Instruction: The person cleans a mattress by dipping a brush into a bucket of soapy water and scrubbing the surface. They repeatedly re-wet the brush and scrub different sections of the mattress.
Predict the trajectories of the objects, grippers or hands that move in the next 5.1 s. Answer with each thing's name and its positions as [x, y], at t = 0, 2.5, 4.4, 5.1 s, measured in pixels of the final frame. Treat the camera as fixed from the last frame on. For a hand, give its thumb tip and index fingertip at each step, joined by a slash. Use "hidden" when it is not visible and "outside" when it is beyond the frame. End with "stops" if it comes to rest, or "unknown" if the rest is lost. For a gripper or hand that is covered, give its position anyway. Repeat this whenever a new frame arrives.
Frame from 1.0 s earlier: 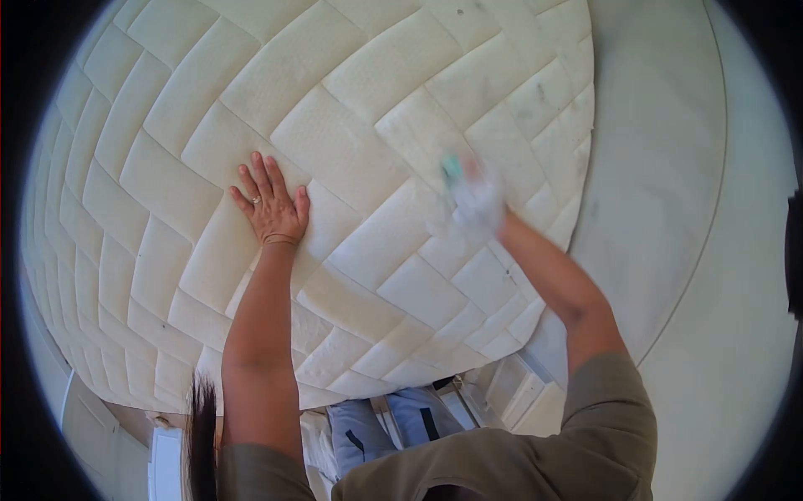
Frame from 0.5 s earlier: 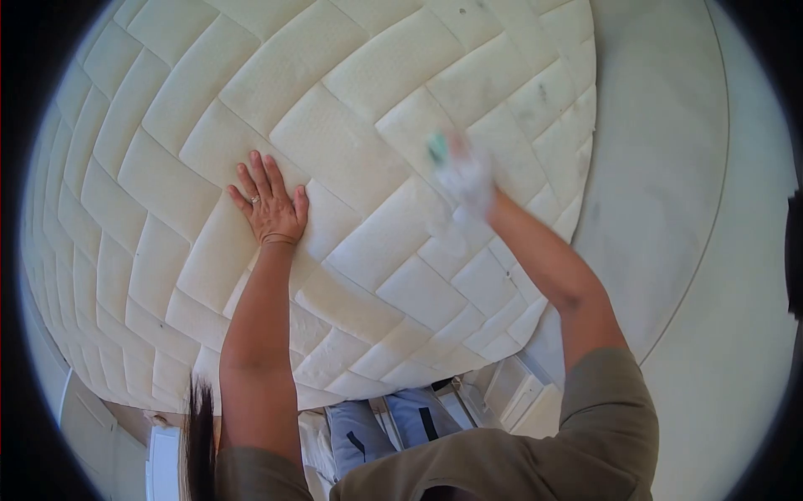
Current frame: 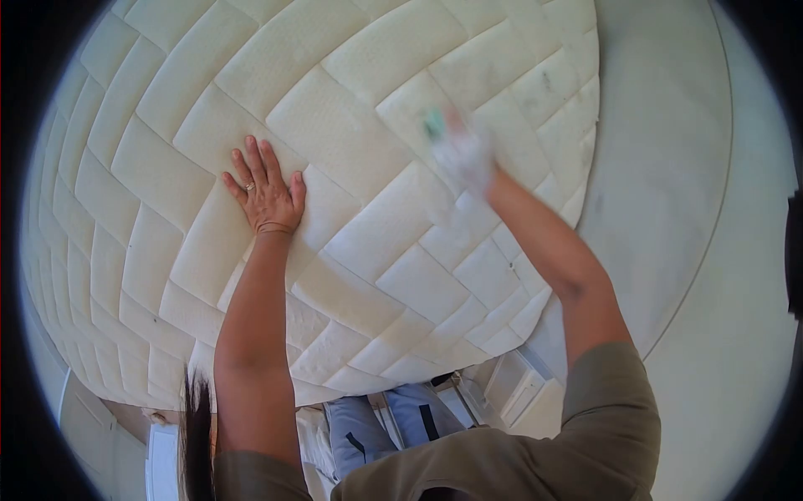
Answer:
green scrub brush: [437, 133] [386, 222] [407, 164] [491, 273]
right hand: [451, 112]/[441, 124] [387, 186]/[371, 191] [417, 145]/[402, 147] [490, 269]/[494, 256]

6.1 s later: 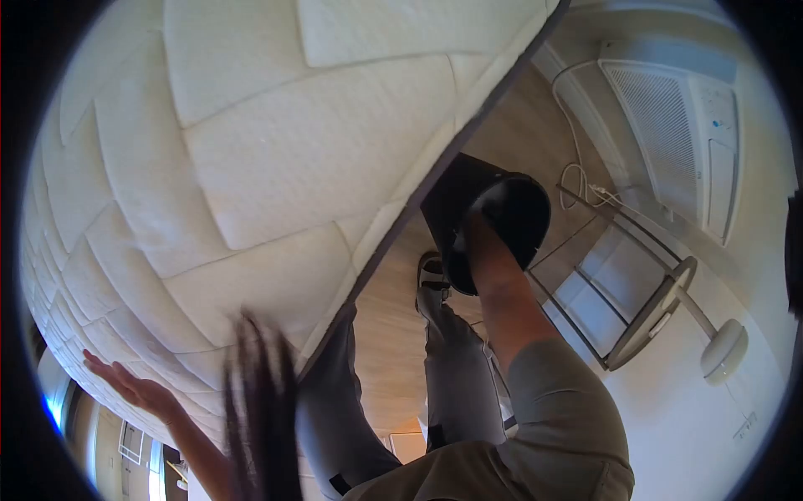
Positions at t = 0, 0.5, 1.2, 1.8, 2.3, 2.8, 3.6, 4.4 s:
green scrub brush: [392, 215] [476, 251] hidden hidden hidden hidden hidden hidden
right hand: [457, 206]/[461, 210] [468, 252]/[475, 259] unknown

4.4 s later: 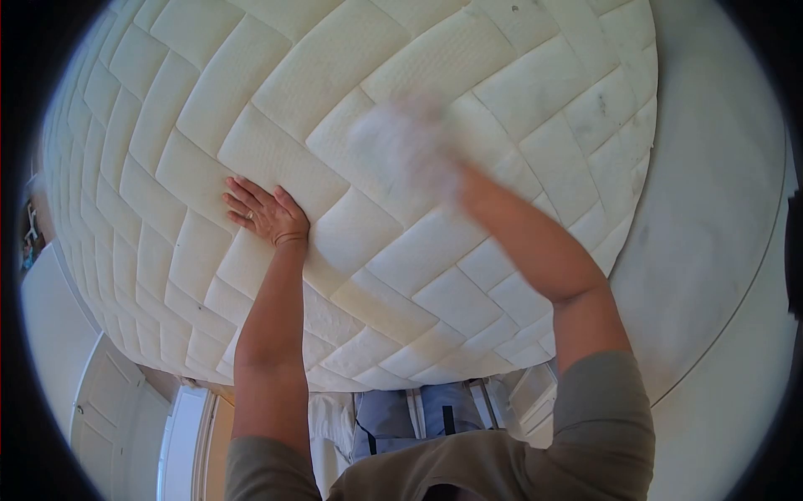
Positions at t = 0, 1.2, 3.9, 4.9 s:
green scrub brush: [383, 138] [545, 52] [531, 115] [541, 105]
right hand: [439, 84]/[434, 72] [522, 53]/[517, 38] [533, 106]/[532, 97] [540, 98]/[554, 76]

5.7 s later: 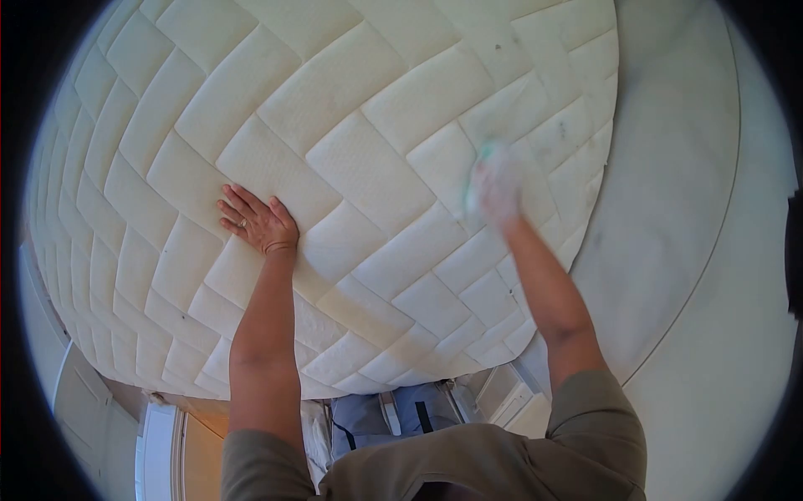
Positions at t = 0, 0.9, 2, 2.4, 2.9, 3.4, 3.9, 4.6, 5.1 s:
green scrub brush: [481, 175] [473, 153] [393, 215] [326, 73] [323, 50] [268, 110] [261, 107] [360, 235] [494, 402]
right hand: [479, 169]/[495, 148] [471, 151]/[479, 125] [394, 211]/[405, 181] [319, 91]/[327, 75] [319, 68]/[323, 50] [265, 114]/[269, 101] [258, 110]/[254, 94] [366, 239]/[364, 217] [501, 394]/[497, 384]

